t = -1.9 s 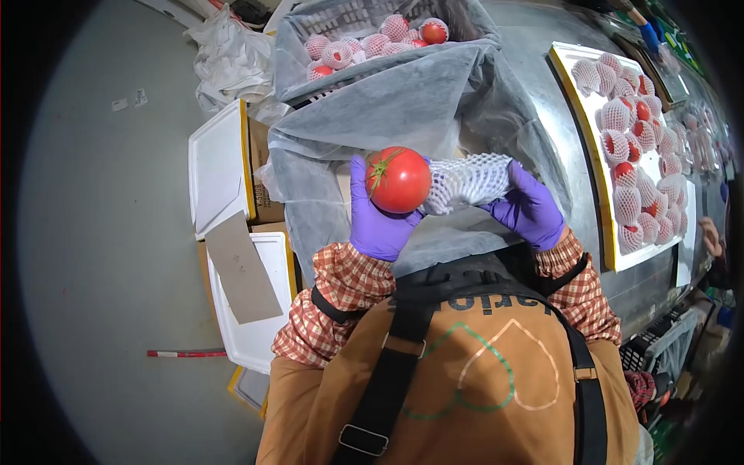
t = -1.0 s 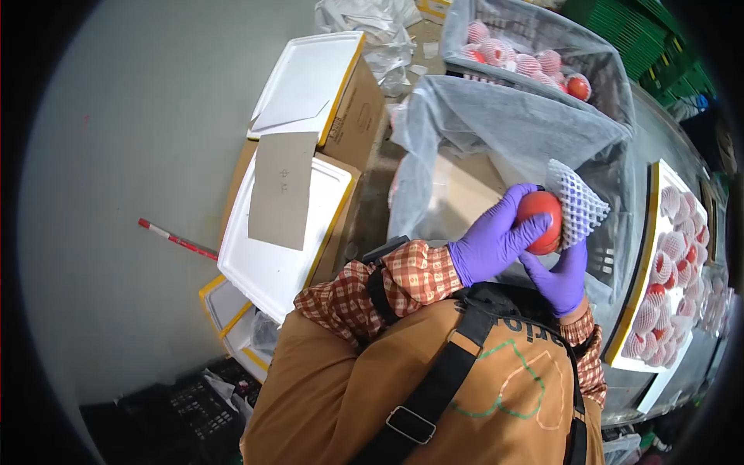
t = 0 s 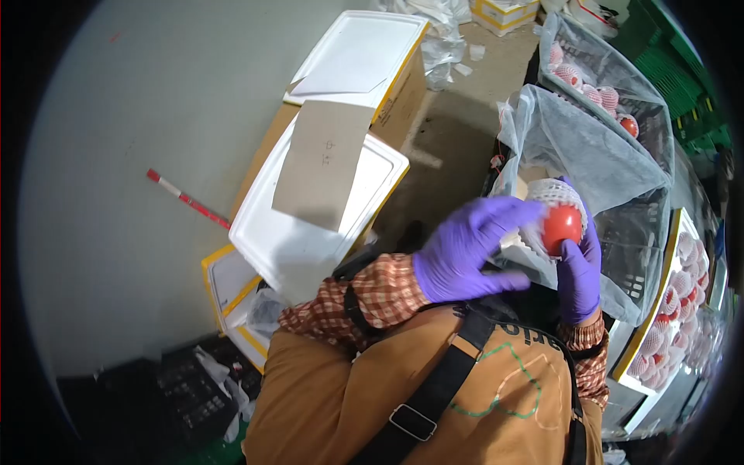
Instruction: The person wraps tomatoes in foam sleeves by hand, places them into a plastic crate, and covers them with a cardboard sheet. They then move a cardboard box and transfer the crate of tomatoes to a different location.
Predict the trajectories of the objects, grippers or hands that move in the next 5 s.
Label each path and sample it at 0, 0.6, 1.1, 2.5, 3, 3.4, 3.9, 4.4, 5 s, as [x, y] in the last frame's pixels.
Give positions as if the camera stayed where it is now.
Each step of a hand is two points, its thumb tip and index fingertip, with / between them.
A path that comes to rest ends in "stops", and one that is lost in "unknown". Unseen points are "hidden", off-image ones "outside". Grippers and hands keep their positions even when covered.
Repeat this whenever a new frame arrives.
red tomato: [559, 226] [562, 165] [583, 198] [606, 196] [599, 175] [616, 168] [645, 143] [642, 72] [632, 81]
white foam net sleeve: [551, 207] [562, 163] [584, 197] [607, 194] [599, 174] [615, 166] [643, 140] [640, 69] [631, 78]
cardboard sheet with writing: [322, 164] [324, 151] [322, 161] [322, 156] [331, 152] [333, 47] outside outside hidden
left hand: [524, 274]/[538, 211] [346, 188]/[328, 165] [307, 178]/[274, 178] [298, 177]/[283, 184] [296, 175]/[288, 178] [299, 27]/[302, 20] unknown
right hand: [562, 241]/[568, 191] [585, 171]/[571, 158] [603, 209]/[591, 196] [618, 213]/[614, 196] [612, 188]/[604, 172] [636, 183]/[630, 169] [649, 139]/[659, 148] [634, 65]/[656, 78] [624, 85]/[642, 78]

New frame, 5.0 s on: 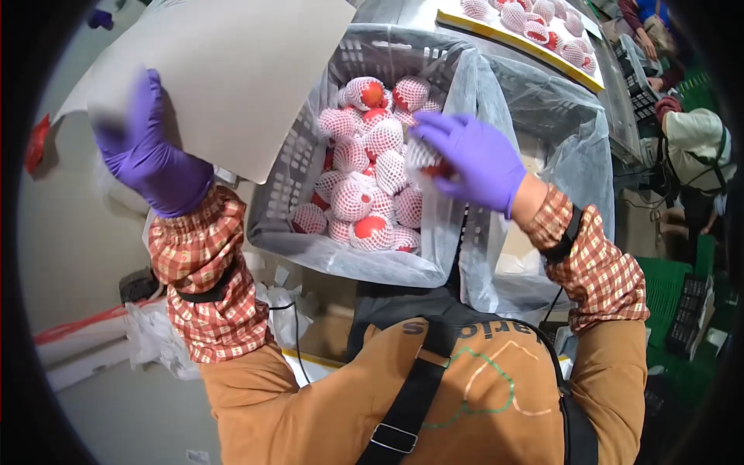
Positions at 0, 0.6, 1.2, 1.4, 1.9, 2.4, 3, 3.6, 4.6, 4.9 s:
cardboard sheet with writing: [227, 81] outside [574, 138] [568, 148] [566, 148] [562, 152] [552, 160] [553, 164] [552, 170] [552, 162]
bare tomato with green stem: hidden hidden hidden hidden hidden hidden [345, 89] [409, 198] [432, 212] [432, 212]
tomato in foam sleeve: hidden hidden [369, 78] hidden hidden hidden [382, 75] [353, 79] stops
right hand: [439, 175]/[423, 132] outside [610, 209]/[606, 198] [599, 224]/[602, 217] [598, 225]/[589, 212] [583, 222]/[584, 218] [579, 225]/[578, 215] [563, 215]/[579, 210] [558, 221]/[571, 214] [562, 213]/[569, 207]

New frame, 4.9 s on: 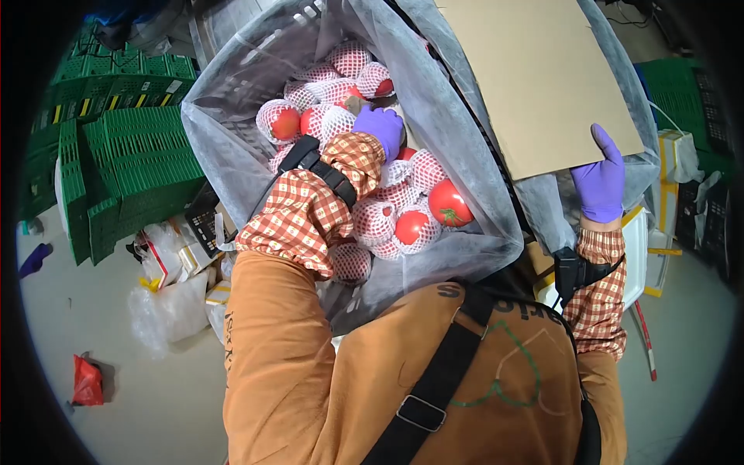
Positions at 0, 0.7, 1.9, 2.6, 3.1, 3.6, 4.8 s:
cardboard sheet with writing: [544, 79] [540, 74] [549, 25] [260, 98] [268, 106] [295, 97] [290, 88]
tomato in foam sleeve: [279, 121] [279, 121] [322, 171] [378, 260] stops
tomato in foam sleeve: hidden hidden hidden hidden hidden [360, 170] [353, 77]
left hand: [390, 150]/[395, 123] [374, 166]/[367, 123] [340, 200]/[326, 174] [310, 108]/[288, 92] [344, 128]/[323, 103] [369, 211]/[339, 171] [322, 172]/[300, 150]
right hand: [580, 141]/[583, 125] [574, 141]/[583, 123] [578, 73]/[572, 28] [328, 153]/[304, 143] [379, 130]/[330, 123] [367, 131]/[350, 131] [356, 118]/[339, 115]

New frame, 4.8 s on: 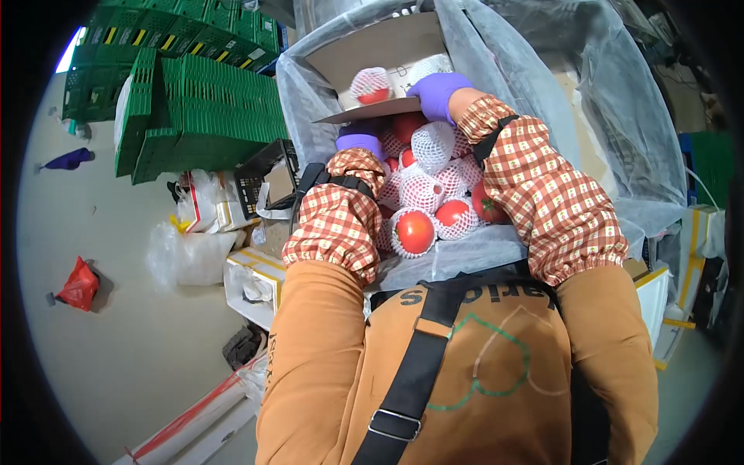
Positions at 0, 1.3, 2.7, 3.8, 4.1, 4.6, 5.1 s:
cardboard sheet with writing: [378, 67] [381, 70] [403, 68] [378, 75] [373, 72] [450, 75] hidden
tomato in foam sleeve: hidden hidden [364, 42] [433, 50] [433, 50] hidden hidden
left hand: [383, 150]/[369, 128] [418, 145]/[400, 120] [365, 56]/[353, 3] [474, 153]/[465, 122] [412, 157]/[391, 98] [378, 133]/[376, 116] [449, 76]/[455, 61]
right hand: [426, 105]/[411, 101] [423, 93]/[414, 89] [419, 105]/[414, 101] [421, 109]/[412, 104] [422, 112]/[414, 105] [430, 166]/[420, 140] [568, 353]/[578, 347]

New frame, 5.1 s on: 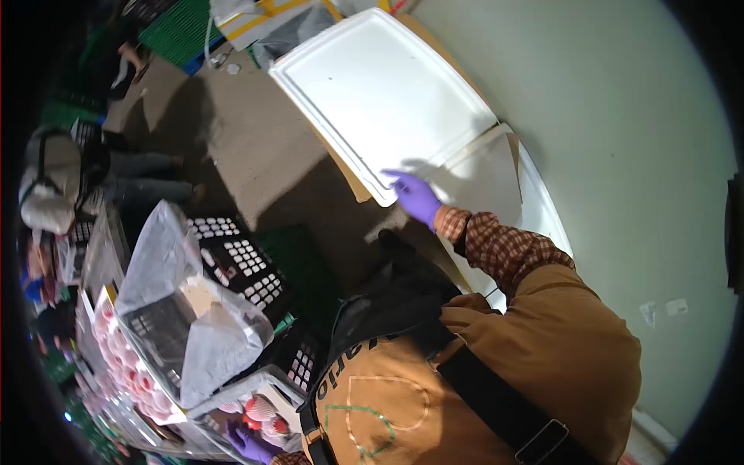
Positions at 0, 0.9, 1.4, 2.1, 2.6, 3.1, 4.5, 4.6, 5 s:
white foam box lid: [381, 102] [423, 107] [468, 181] hidden hidden hidden hidden hidden hidden
large brown cardboard box: [355, 174] [355, 174] [355, 174] [355, 174] [368, 93] [397, 106] [405, 123] stops
clear plastic bag of trays: hidden hidden [377, 98] [377, 98] [377, 98] [377, 98] [363, 130] stops
left hand: [237, 426]/[228, 421] [411, 178]/[400, 171] [462, 279]/[459, 270] [402, 213]/[402, 209] [351, 175]/[356, 164] [385, 116]/[386, 116] [360, 152]/[353, 150] [359, 149]/[352, 149] [361, 145]/[356, 147]
right hand: [393, 188]/[382, 174] [502, 161]/[500, 152] [564, 237]/[552, 233] [516, 199]/[512, 187] [369, 107]/[365, 98] [436, 153]/[429, 144] [422, 143]/[418, 131] stops

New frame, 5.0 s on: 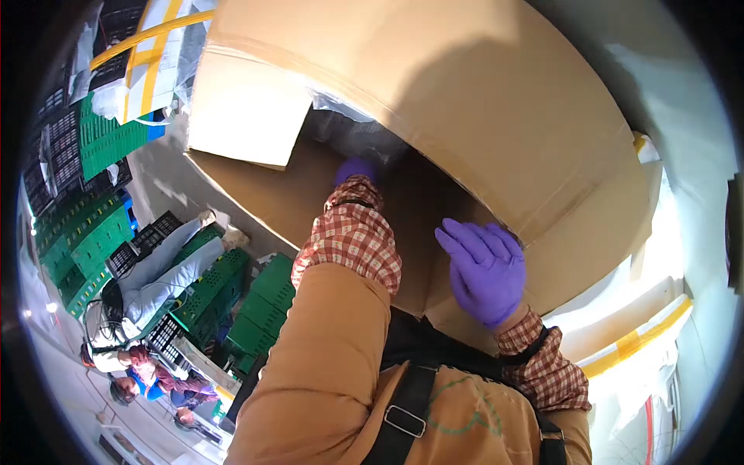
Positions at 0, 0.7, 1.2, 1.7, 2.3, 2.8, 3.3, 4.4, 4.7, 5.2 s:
large brown cardboard box: [418, 163] [383, 151] [275, 367] stops
clear plastic bag of trays: [355, 131] [348, 193] hidden hidden outside outside outside hidden hidden hidden
left hand: [370, 164]/[365, 166] [346, 218]/[348, 232] unknown
right hand: [461, 263]/[446, 231] [487, 249]/[479, 204] [564, 405]/[589, 353] [297, 445]/[255, 395] [265, 456]/[254, 438] [287, 449]/[282, 435] [306, 424]/[304, 412] unknown

